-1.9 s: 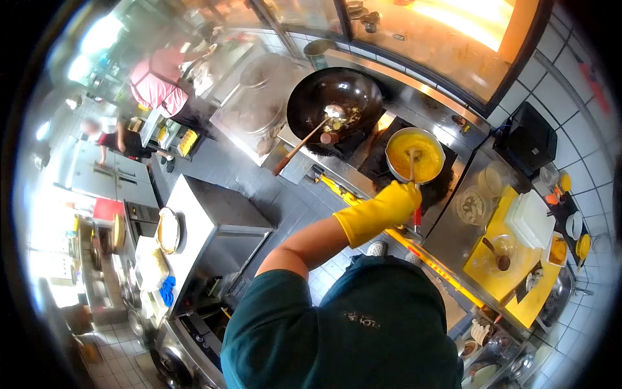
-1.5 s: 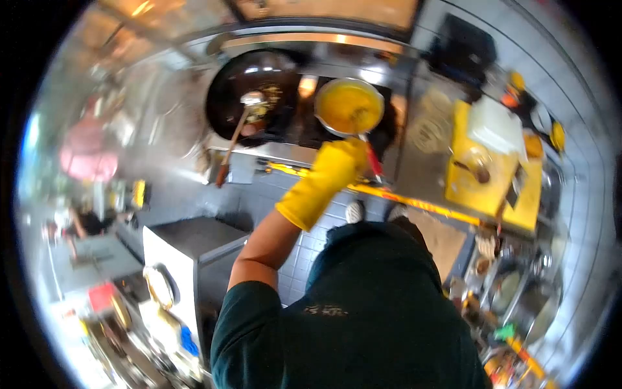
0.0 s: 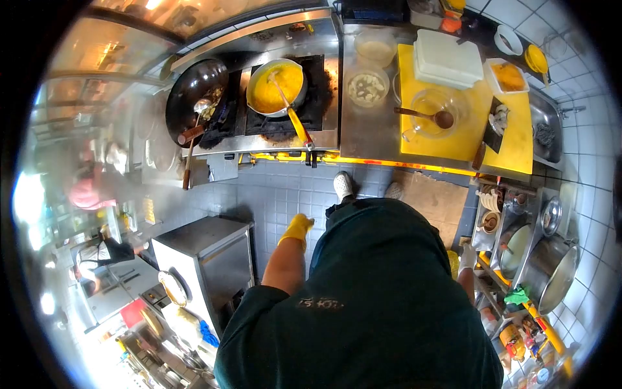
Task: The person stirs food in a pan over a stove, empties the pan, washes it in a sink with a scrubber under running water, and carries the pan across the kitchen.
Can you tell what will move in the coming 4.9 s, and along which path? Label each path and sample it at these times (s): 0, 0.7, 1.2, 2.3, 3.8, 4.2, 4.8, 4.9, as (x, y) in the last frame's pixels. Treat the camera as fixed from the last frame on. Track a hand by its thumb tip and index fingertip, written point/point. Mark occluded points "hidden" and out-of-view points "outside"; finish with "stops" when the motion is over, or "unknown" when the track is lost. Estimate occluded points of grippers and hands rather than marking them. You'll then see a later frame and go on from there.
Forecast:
left hand: (314, 219)/(305, 217) (302, 166)/(287, 156) (310, 176)/(306, 171) (327, 193)/(322, 186) (327, 190)/(322, 184) (311, 177)/(309, 174) (286, 160)/(293, 154) (285, 161)/(293, 155)
right hand: (464, 243)/(464, 243) (462, 256)/(462, 256) (456, 283)/(456, 283) (451, 258)/(451, 254) (449, 256)/(450, 253) (450, 262)/(451, 259) (448, 274)/(445, 260) (443, 269)/(445, 260)

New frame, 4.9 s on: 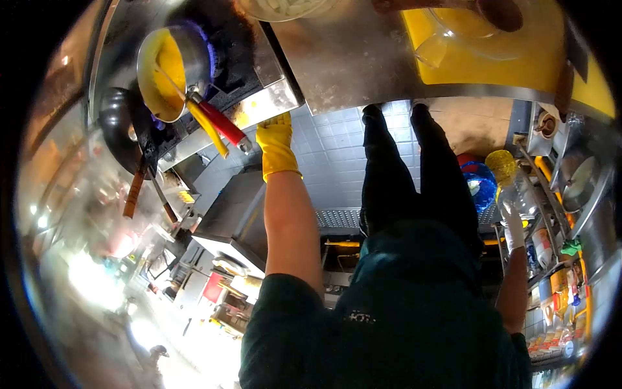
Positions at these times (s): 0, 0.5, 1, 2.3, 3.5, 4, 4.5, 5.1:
yellow-handled metal spoon: (190, 102) (190, 102) (190, 102) (190, 102) (190, 102) (170, 121) (145, 165) (132, 186)
left hand: (259, 120)/(266, 106) (257, 114)/(262, 101) (256, 117)/(260, 105) (257, 109)/(259, 100) (212, 175)/(175, 163) (197, 149)/(185, 138) (132, 195)/(133, 184) (115, 220)/(117, 206)
right hand: (500, 215)/(502, 201) (502, 203)/(503, 196) (499, 202)/(501, 193) (500, 194)/(500, 188) (439, 165)/(430, 146) (210, 141)/(214, 144) (190, 151)/(201, 144) (199, 198)/(210, 193)

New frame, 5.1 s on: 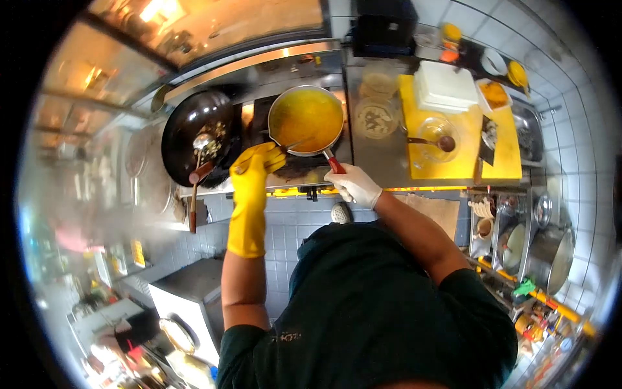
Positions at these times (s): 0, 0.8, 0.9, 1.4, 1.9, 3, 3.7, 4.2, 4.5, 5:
red-handled steel saucepan: (306, 121) (447, 137) (463, 144) (487, 147) (486, 132) (477, 125) (483, 125) (480, 127) (480, 128) (499, 129)
yellow-handled metal spoon: (287, 147) (414, 138) (424, 154) (455, 162) (457, 170) (436, 174) (442, 158) (404, 176) (419, 169) (412, 165)
left hand: (261, 150)/(270, 145) (434, 142)/(437, 143) (443, 149)/(442, 150) (485, 195)/(490, 183) (483, 205)/(493, 196) (445, 211)/(455, 202) (456, 194)/(464, 186) (411, 209)/(423, 200) (425, 200)/(436, 190) (457, 196)/(466, 187)
right hand: (329, 178)/(333, 180) (457, 207)/(456, 209) (469, 209)/(468, 211) (492, 204)/(492, 209) (487, 190)/(485, 193) (481, 188)/(484, 186) (484, 188)/(487, 185) (483, 190)/(486, 186) (483, 192)/(486, 189) (501, 186)/(499, 186)

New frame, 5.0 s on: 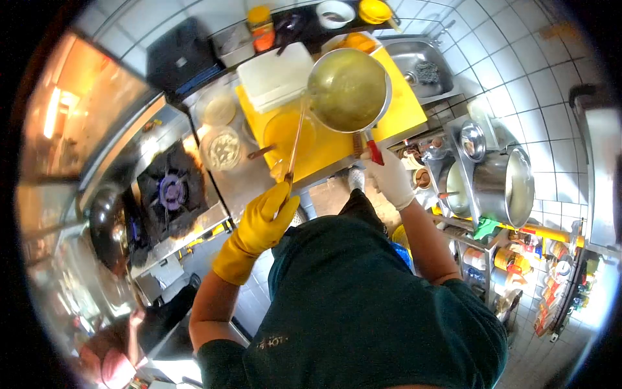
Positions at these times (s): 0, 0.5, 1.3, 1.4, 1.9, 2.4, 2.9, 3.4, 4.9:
red-handled steel saucepan: (348, 90) (433, 67) (414, 66) stops
yellow-handled metal spoon: (292, 165) (396, 54) stops
wooden-handled cleaver: (358, 142) (358, 142) (364, 101) (363, 102) (359, 106) (358, 107) (356, 109) (363, 101) (159, 230)
bunch of raw shrimp: (365, 92) (365, 92) (363, 90) (363, 90) (363, 90) (362, 92) (362, 90) (363, 91) (142, 222)
left hand: (290, 212)/(293, 199) (416, 125)/(409, 102) (366, 127)/(353, 124) (364, 128)/(350, 125) (365, 132)/(350, 122) (364, 131)/(347, 123) (365, 133)/(350, 123) (362, 133)/(351, 127) (183, 255)/(179, 258)
right hand: (366, 161)/(368, 160) (445, 102)/(442, 108) (433, 58)/(443, 53) (432, 49)/(438, 45) (439, 47)/(438, 40) (421, 70)/(428, 81) (433, 49)/(430, 53) (445, 53)/(439, 52) (426, 82)/(421, 78)

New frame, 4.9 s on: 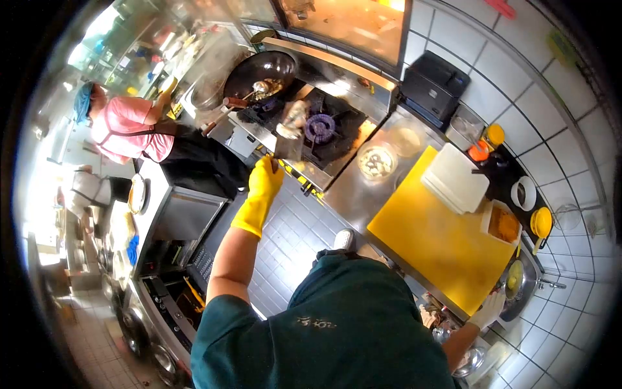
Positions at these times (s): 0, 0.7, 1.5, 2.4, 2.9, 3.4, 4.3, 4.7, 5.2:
wooden-handled cleaver: (291, 136) (283, 109) (438, 387) (409, 387) (427, 386) hidden hidden hidden hidden
bunch of raw shrimp: (293, 120) hidden hidden hidden hidden hidden (273, 88) (273, 88) hidden
black gas valve knob: (307, 188) (307, 188) (307, 188) (307, 188) (307, 188) (307, 188) (299, 179) stops
left hand: (280, 167)/(275, 163) (276, 142)/(275, 132) (432, 365)/(441, 369) (418, 369)/(417, 378) (431, 372)/(442, 374) (371, 258)/(379, 242) (301, 176)/(299, 177) (299, 176)/(295, 176) (214, 129)/(209, 117)
right hand: (503, 300)/(504, 294) (476, 320)/(484, 317) (425, 386)/(423, 375) (414, 385)/(416, 379) outside (408, 345)/(410, 341) (361, 333)/(361, 331) (363, 330)/(363, 328) (366, 308)/(365, 307)

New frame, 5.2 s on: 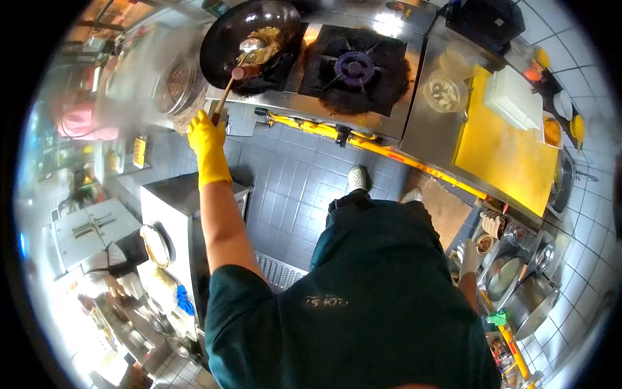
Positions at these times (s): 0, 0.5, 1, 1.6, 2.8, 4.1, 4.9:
long wooden-handled wok ladle: (228, 88) (244, 55) (224, 71) (236, 79) (233, 81) hidden hidden
left hand: (222, 123)/(207, 111) (230, 102)/(227, 83) (223, 103)/(218, 93) (226, 114)/(225, 104) (218, 123)/(191, 122) (503, 221)/(504, 210) (543, 166)/(546, 155)
right hand: (469, 241)/(466, 241) (468, 241)/(464, 239) (463, 242)/(460, 241) (464, 243)/(460, 242) (458, 258)/(458, 249) (511, 261)/(510, 255) (561, 220)/(559, 214)

